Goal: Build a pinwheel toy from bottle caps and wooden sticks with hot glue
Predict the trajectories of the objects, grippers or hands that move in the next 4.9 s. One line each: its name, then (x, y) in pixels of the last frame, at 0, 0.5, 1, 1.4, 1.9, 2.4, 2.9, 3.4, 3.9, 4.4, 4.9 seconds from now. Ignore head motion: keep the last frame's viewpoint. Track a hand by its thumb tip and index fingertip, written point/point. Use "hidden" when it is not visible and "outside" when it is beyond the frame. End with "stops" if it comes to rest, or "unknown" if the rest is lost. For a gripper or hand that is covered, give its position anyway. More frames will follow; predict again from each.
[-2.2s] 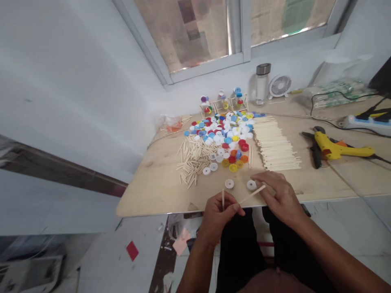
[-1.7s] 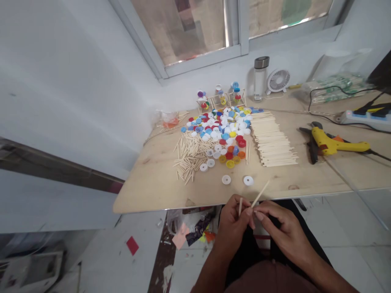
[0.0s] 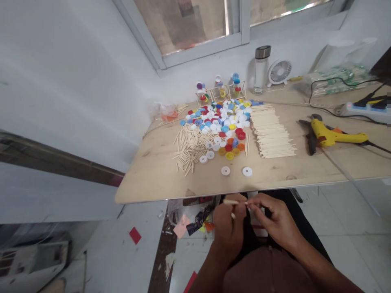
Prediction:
short wooden stick: (233, 215) (221, 192) (240, 201) (228, 194) (243, 196) (250, 201) (252, 191) (254, 194) (234, 182) (235, 188) (246, 201)
long wooden stick: (235, 202) (232, 193) (249, 195) (265, 171) (254, 184) (252, 184) (252, 178) (263, 180) (257, 176) (251, 173) (257, 192)
white bottle cap with hole: (247, 172) (247, 172) (247, 172) (247, 172) (247, 172) (247, 172) (247, 172) (247, 170) (233, 163) (221, 158) (221, 158)
left hand: (239, 204)/(247, 205) (233, 185)/(238, 200) (251, 198)/(253, 214) (236, 191)/(241, 200) (249, 194)/(254, 198) (245, 196)/(248, 196) (245, 188)/(247, 188) (251, 184)/(254, 186) (233, 176)/(239, 170) (237, 182)/(241, 186) (247, 199)/(252, 204)
right hand: (251, 206)/(247, 212) (251, 203)/(253, 209) (250, 184)/(248, 191) (273, 160)/(271, 163) (257, 178)/(252, 178) (261, 180)/(256, 180) (262, 174)/(259, 176) (274, 183)/(272, 190) (271, 198)/(268, 203) (262, 183)/(258, 171) (263, 186)/(261, 195)

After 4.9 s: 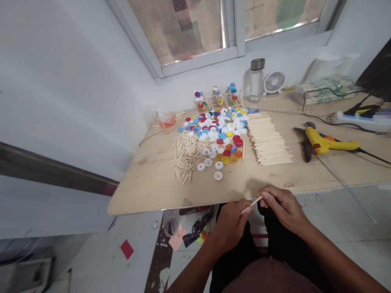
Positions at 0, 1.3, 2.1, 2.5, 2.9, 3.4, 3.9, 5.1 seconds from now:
short wooden stick: (246, 210) (252, 205) (250, 200) (251, 202) (243, 198) (243, 189) (238, 180) (244, 170)
long wooden stick: (256, 200) (253, 190) (254, 187) (255, 188) (259, 190) (252, 180) (254, 175) hidden
left hand: (247, 209)/(252, 213) (244, 199)/(246, 203) (244, 198)/(245, 197) (245, 200)/(247, 200) (251, 196)/(257, 207) (247, 188)/(252, 191) (249, 180)/(255, 189) (243, 170)/(242, 170)
right hand: (263, 194)/(261, 204) (260, 187)/(259, 192) (261, 184)/(254, 185) (262, 185)/(254, 186) (265, 186)/(258, 192) (257, 174)/(258, 183) (257, 173)/(255, 178) (256, 185)/(255, 190)

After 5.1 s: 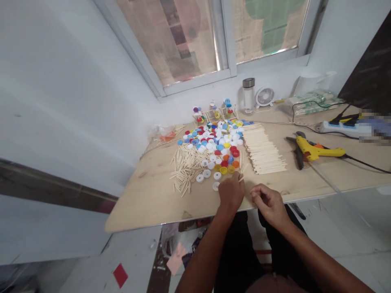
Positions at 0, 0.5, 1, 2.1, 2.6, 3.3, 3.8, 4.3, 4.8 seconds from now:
short wooden stick: (241, 179) (246, 172) stops
long wooden stick: hidden (244, 198) (255, 204) (252, 199) (254, 201) (254, 201) (255, 196) (255, 193) (256, 191)
left hand: (240, 179)/(240, 179) (241, 199)/(245, 198) (253, 212)/(258, 211) (246, 208)/(248, 207) (247, 208)/(249, 209) (248, 210)/(250, 208) (247, 205)/(250, 206) (248, 201)/(250, 199) (241, 181)/(238, 181)
right hand: (253, 193)/(252, 198) (253, 199)/(248, 196) (259, 199)/(260, 211) (260, 196)/(254, 196) (263, 196)/(260, 201) (261, 198)/(256, 200) (262, 194)/(258, 198) (265, 190)/(261, 195) (269, 186)/(264, 188)

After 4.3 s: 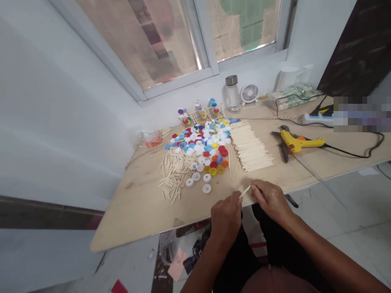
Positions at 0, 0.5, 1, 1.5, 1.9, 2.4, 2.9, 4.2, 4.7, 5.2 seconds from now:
short wooden stick: (235, 170) (234, 172) (232, 199) (238, 203) (238, 201) (240, 202) (241, 202) (245, 201) (243, 206) (243, 205)
left hand: (238, 200)/(241, 198) (231, 180)/(228, 181) (239, 203)/(235, 210) (244, 206)/(245, 216) (244, 207)/(250, 211) (244, 207)/(252, 213) (245, 206)/(253, 214) (250, 207)/(255, 215) (243, 211)/(249, 212) (238, 216)/(242, 218)
right hand: (253, 187)/(250, 192) (257, 182)/(253, 185) (250, 180)/(246, 181) (246, 185)/(243, 194) (247, 188)/(241, 194) (247, 189)/(242, 193) (249, 187)/(242, 187) (254, 191)/(249, 189) (254, 189)/(247, 188) (257, 192)/(255, 196)

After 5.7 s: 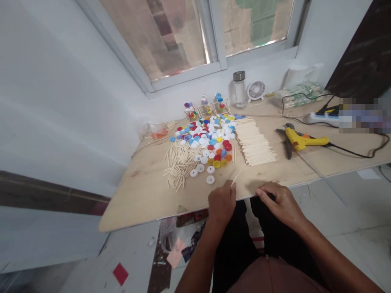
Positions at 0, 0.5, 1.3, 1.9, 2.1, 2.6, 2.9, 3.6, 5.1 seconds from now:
short wooden stick: (235, 179) (241, 166) stops
long wooden stick: hidden hidden (256, 196) (245, 213) (242, 213) (241, 211) (240, 211) (238, 209) (240, 200)
left hand: (233, 185)/(233, 188) (230, 166)/(230, 163) (246, 205)/(251, 206) (234, 210)/(237, 218) (233, 210)/(238, 215) (229, 207)/(236, 207) (229, 206)/(235, 207) (230, 199)/(236, 203) (230, 193)/(235, 192)
right hand: (257, 191)/(261, 202) (257, 191)/(259, 200) (266, 189)/(266, 193) (256, 215)/(260, 228) (254, 216)/(256, 230) (254, 222)/(254, 231) (253, 223)/(254, 235) (250, 218)/(248, 231) (250, 209)/(246, 220)

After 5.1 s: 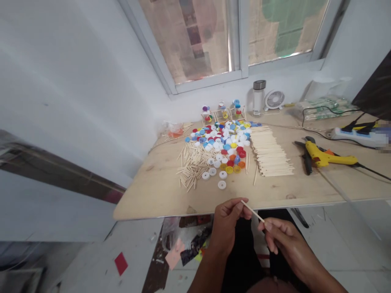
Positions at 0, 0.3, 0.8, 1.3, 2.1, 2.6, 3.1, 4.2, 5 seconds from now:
long wooden stick: (253, 212) (253, 211) (251, 210) (250, 207) (241, 191) (237, 188) (238, 188) (236, 188) (230, 182)
white bottle cap with hole: (222, 185) (222, 185) (222, 185) (222, 185) (222, 185) (222, 185) (222, 185) (216, 188) (212, 227)
left hand: (243, 202)/(248, 201) (243, 202)/(247, 203) (241, 201)/(244, 204) (236, 202)/(240, 204) (207, 228)/(210, 236) (203, 220)/(206, 228) (213, 203)/(213, 195) (217, 194)/(214, 186) (210, 235)/(214, 217)
right hand: (264, 222)/(257, 234) (264, 223)/(258, 233) (262, 224)/(263, 239) (265, 222)/(258, 222) (252, 196)/(249, 198) (245, 191)/(244, 194) (245, 192)/(242, 194) (245, 193)/(244, 194) (238, 185)/(238, 186)

